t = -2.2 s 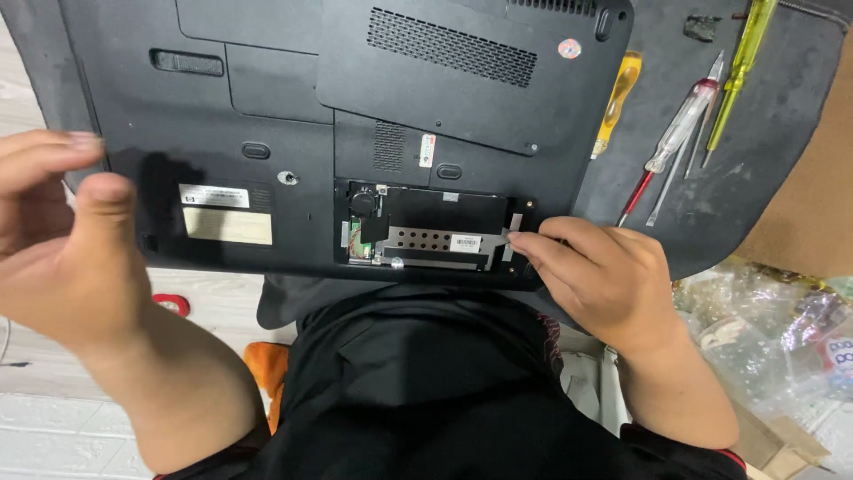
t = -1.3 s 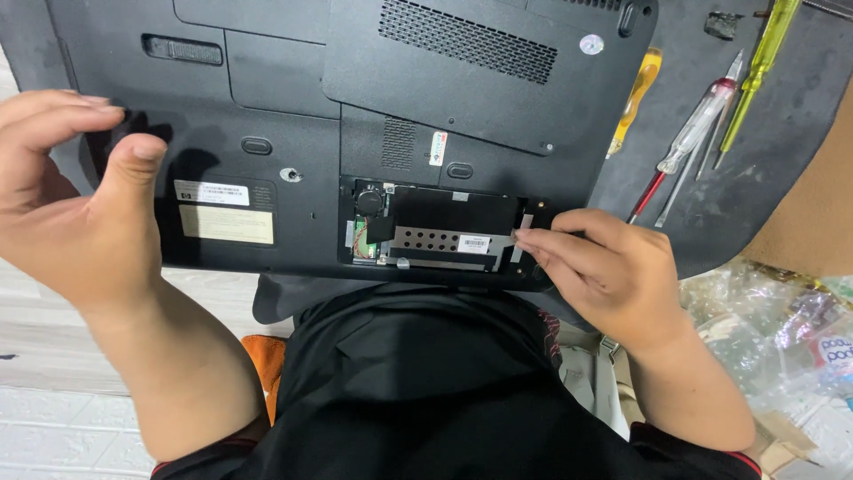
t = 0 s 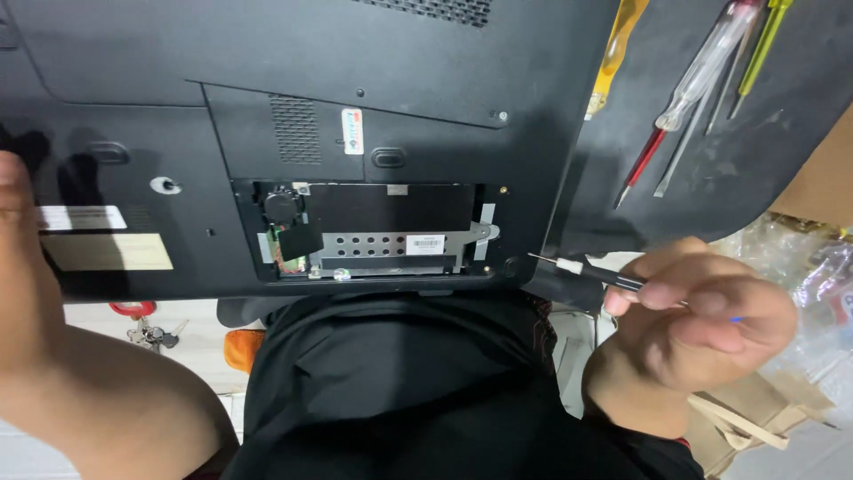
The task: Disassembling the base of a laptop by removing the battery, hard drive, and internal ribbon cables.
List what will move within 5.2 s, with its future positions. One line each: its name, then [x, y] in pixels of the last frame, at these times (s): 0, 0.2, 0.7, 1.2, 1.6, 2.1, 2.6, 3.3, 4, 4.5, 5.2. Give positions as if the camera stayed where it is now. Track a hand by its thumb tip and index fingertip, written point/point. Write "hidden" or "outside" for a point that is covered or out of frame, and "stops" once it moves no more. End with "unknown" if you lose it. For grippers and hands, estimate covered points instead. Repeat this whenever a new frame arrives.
black laptop: [251, 90] [262, 90] [251, 87] [251, 87] [251, 87] [251, 87] [251, 87] [251, 87] [220, 78] [211, 90] [210, 103]
black precision screwdriver with blue cap: [626, 283] [619, 277] [607, 271] [617, 269] [494, 216] [538, 237] [579, 257] [623, 296] [567, 251] [611, 277] [644, 263]
right hand: [728, 332]/[699, 304] [712, 304]/[687, 293] [673, 309]/[678, 292] [716, 341]/[710, 305] [516, 287]/[489, 243] [467, 244]/[451, 231] [652, 298]/[629, 265] [680, 266]/[673, 247] [531, 236]/[546, 170] [606, 213]/[552, 161] [624, 202]/[555, 159]

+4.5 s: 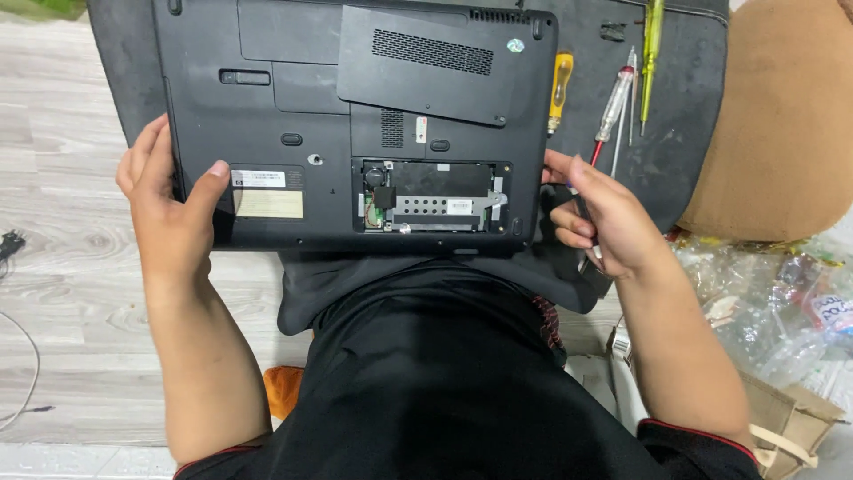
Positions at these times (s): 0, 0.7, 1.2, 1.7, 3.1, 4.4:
black precision screwdriver with blue cap: [585, 217] [603, 205] [599, 206] [579, 200] [453, 170] hidden
left hand: [220, 169]/[189, 118] [223, 175]/[193, 116] [224, 167]/[202, 114] [227, 172]/[196, 115] [389, 195]/[357, 158] [393, 182]/[366, 141]
right hand: [570, 165]/[539, 156] [581, 162]/[541, 157] [567, 181]/[538, 159] [534, 202]/[538, 160] [468, 165]/[463, 163] [398, 148]/[372, 159]

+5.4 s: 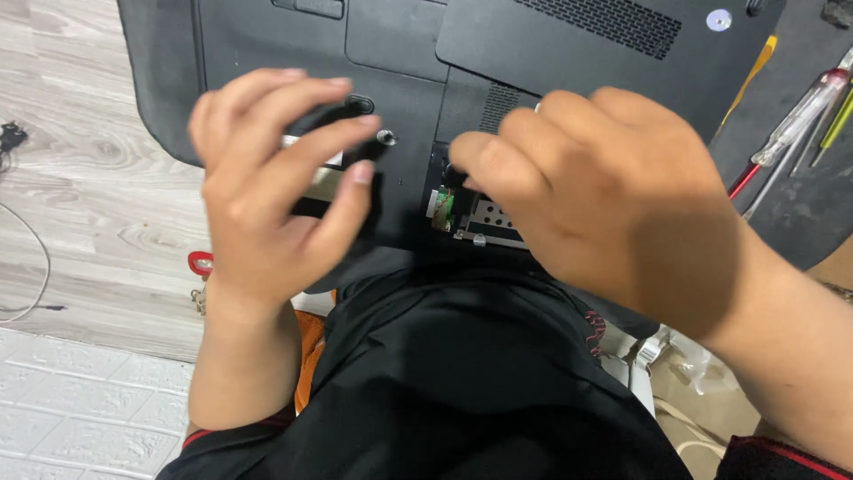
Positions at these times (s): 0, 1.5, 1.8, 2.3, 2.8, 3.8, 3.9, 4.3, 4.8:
black precision screwdriver with blue cap: hidden [510, 157] [509, 158] [502, 159] [506, 166] [513, 181] [512, 191] [524, 172] [508, 192]
left hand: [360, 150]/[373, 126] [469, 160]/[470, 143] [454, 156]/[461, 143] [441, 157]/[459, 146] [454, 164]/[494, 161] [502, 171]/[525, 167] [503, 176]/[503, 187] [494, 171]/[534, 153] [492, 178]/[490, 193]
right hand: [492, 155]/[484, 145] [557, 157]/[519, 162] [558, 161]/[519, 171] [552, 160]/[507, 174] [507, 203]/[480, 211] [538, 184]/[501, 198] [525, 203]/[518, 213] [529, 200]/[508, 190] [528, 207]/[486, 200]

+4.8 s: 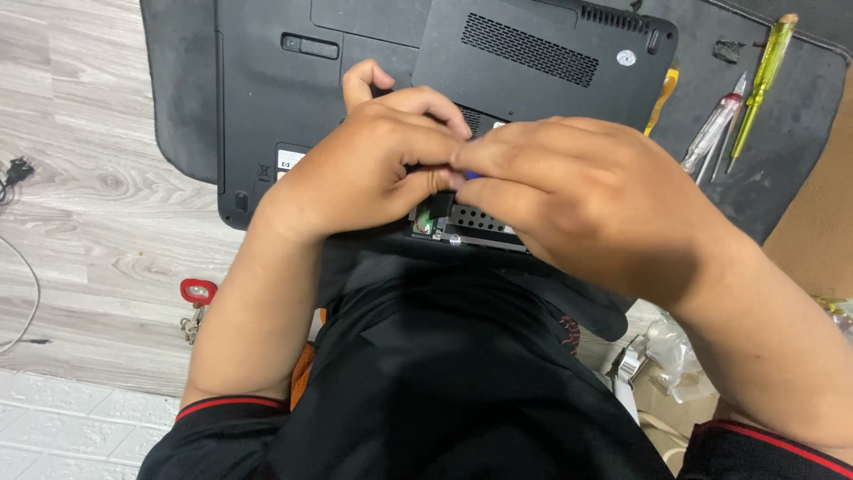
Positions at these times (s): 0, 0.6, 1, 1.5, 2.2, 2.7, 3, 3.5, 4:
black precision screwdriver with blue cap: [471, 173] [469, 166] [469, 161] [519, 153] [518, 161] [514, 162] [512, 163] [515, 167] [519, 164]
left hand: [462, 174]/[461, 185] [474, 176]/[474, 177] [457, 155]/[478, 153] [432, 169]/[437, 157] [436, 171]/[435, 169] [445, 168]/[438, 174] [449, 170]/[441, 176] [446, 167]/[442, 175] [407, 150]/[400, 163]
right hand: [486, 185]/[454, 180] [468, 177]/[487, 173] [496, 182]/[476, 175] [545, 133]/[542, 112] [548, 148]/[550, 135] [535, 150]/[544, 135] [533, 151]/[541, 136] [537, 154]/[543, 139] [549, 154]/[558, 136]

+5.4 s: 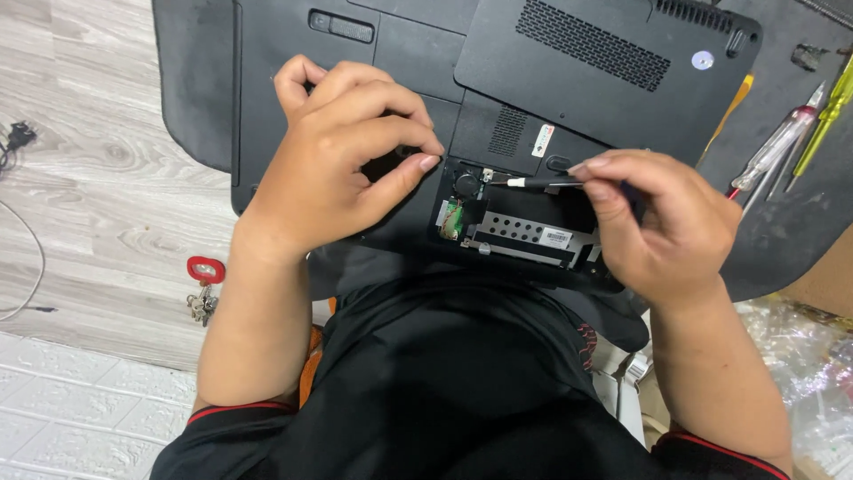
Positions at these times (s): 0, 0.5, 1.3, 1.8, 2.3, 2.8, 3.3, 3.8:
left hand: [434, 145]/[430, 160] [436, 144]/[431, 158] [470, 177]/[470, 166] [475, 188]/[476, 169] [481, 179]/[482, 173] [484, 173]/[481, 183] [483, 155]/[473, 180] [477, 170]/[473, 175]
right hand: [592, 173]/[595, 166] [594, 176]/[590, 174] [605, 175]/[610, 171] [598, 174]/[600, 173] [599, 176]/[599, 176] [590, 176]/[592, 174] [588, 177]/[587, 176] [609, 177]/[611, 176]

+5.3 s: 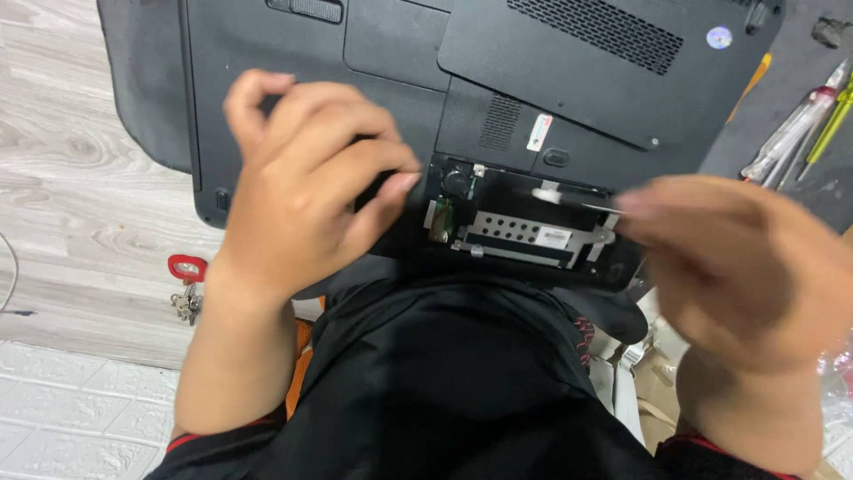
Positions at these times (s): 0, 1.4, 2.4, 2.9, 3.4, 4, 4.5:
black precision screwdriver with blue cap: [590, 203] hidden hidden hidden hidden [659, 297] hidden
left hand: [411, 161]/[404, 170] [467, 232]/[458, 222] [603, 222]/[591, 213] [511, 281]/[600, 218] [523, 291]/[597, 225] [557, 256]/[595, 234] [596, 249]/[620, 247]
right hand: [675, 206]/[638, 217] [620, 255]/[623, 219] [648, 236]/[661, 201] [622, 310]/[635, 275] [559, 298]/[606, 264] [596, 274]/[629, 249] [602, 263]/[624, 255]

